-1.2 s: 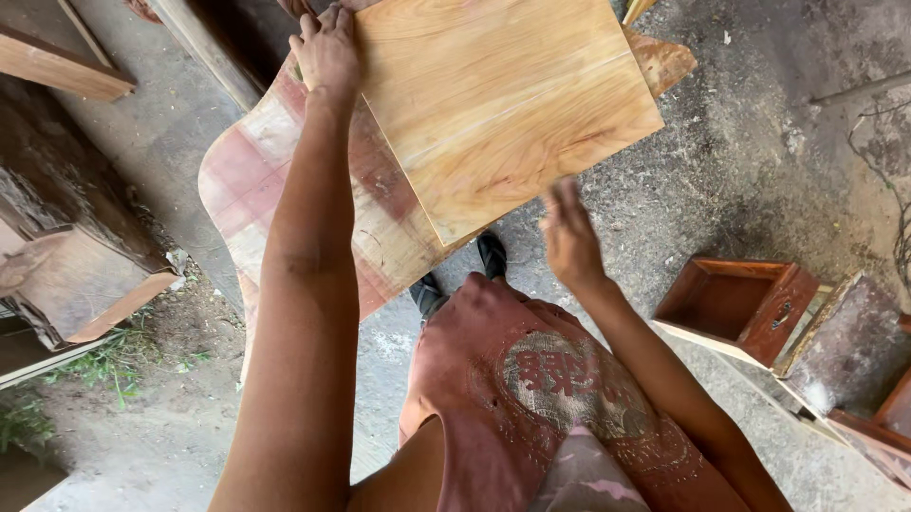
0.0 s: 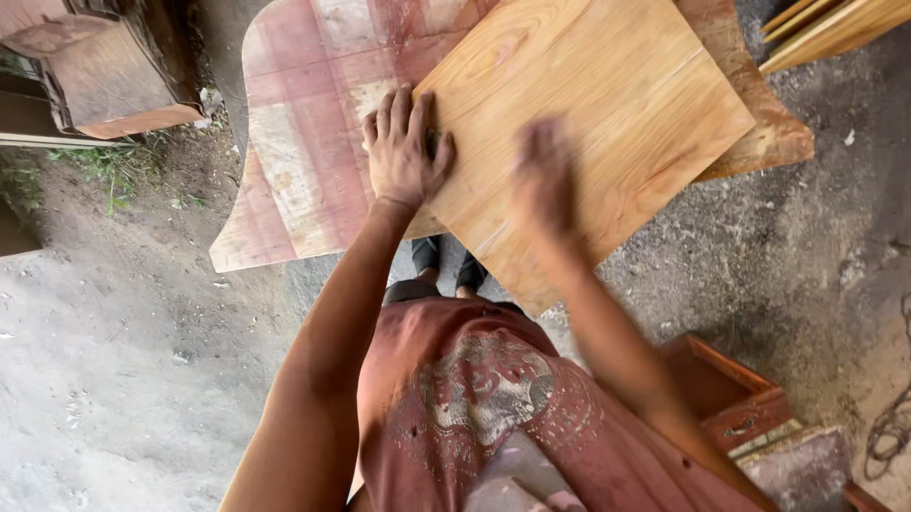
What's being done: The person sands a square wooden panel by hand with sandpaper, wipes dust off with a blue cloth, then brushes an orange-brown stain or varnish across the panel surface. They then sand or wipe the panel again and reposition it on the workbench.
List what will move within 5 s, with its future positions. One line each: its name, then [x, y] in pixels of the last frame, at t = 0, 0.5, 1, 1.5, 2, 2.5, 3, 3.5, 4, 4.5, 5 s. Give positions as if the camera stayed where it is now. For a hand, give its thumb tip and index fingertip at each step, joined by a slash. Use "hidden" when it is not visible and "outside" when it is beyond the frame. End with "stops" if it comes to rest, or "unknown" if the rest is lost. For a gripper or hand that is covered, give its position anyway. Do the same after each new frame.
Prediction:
square wooden panel: [576, 121] [573, 119] [576, 122] [572, 121] [570, 121] [570, 123] [596, 122] [599, 127] [602, 130] [605, 135] [604, 138]
small piece of sandpaper: [542, 139] [514, 156] [516, 157] [592, 87] [604, 83] [536, 152] [532, 163] [565, 140] [610, 103] [656, 66] [685, 46]
left hand: [446, 135]/[424, 91] [439, 133]/[417, 89] [446, 129]/[423, 84] [446, 130]/[424, 87] [442, 130]/[422, 87] [441, 133]/[419, 88] [468, 142]/[445, 95] [481, 147]/[458, 99] [483, 149]/[460, 101] stops
right hand: [537, 145]/[551, 107] [530, 164]/[526, 128] [525, 175]/[518, 142] [571, 117]/[564, 91] [590, 109]/[580, 80] [540, 152]/[537, 127] [531, 156]/[544, 127] [558, 138]/[567, 115] [582, 122]/[591, 89] [624, 94]/[639, 59] [643, 74]/[656, 37]

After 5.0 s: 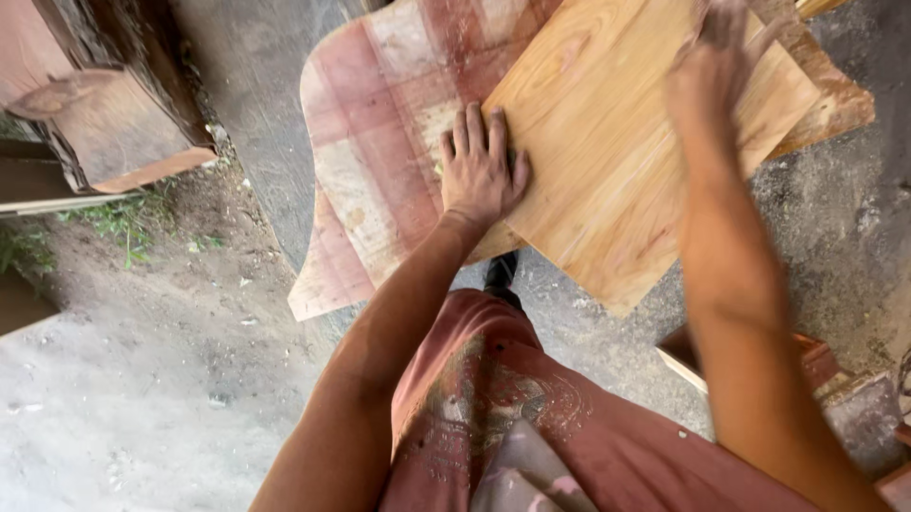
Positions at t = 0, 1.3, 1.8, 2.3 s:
small piece of sandpaper: [715, 23] [693, 14] outside [598, 21]
right hand: [672, 55]/[682, 17] [655, 51]/[657, 16] [647, 33]/outside [574, 41]/outside

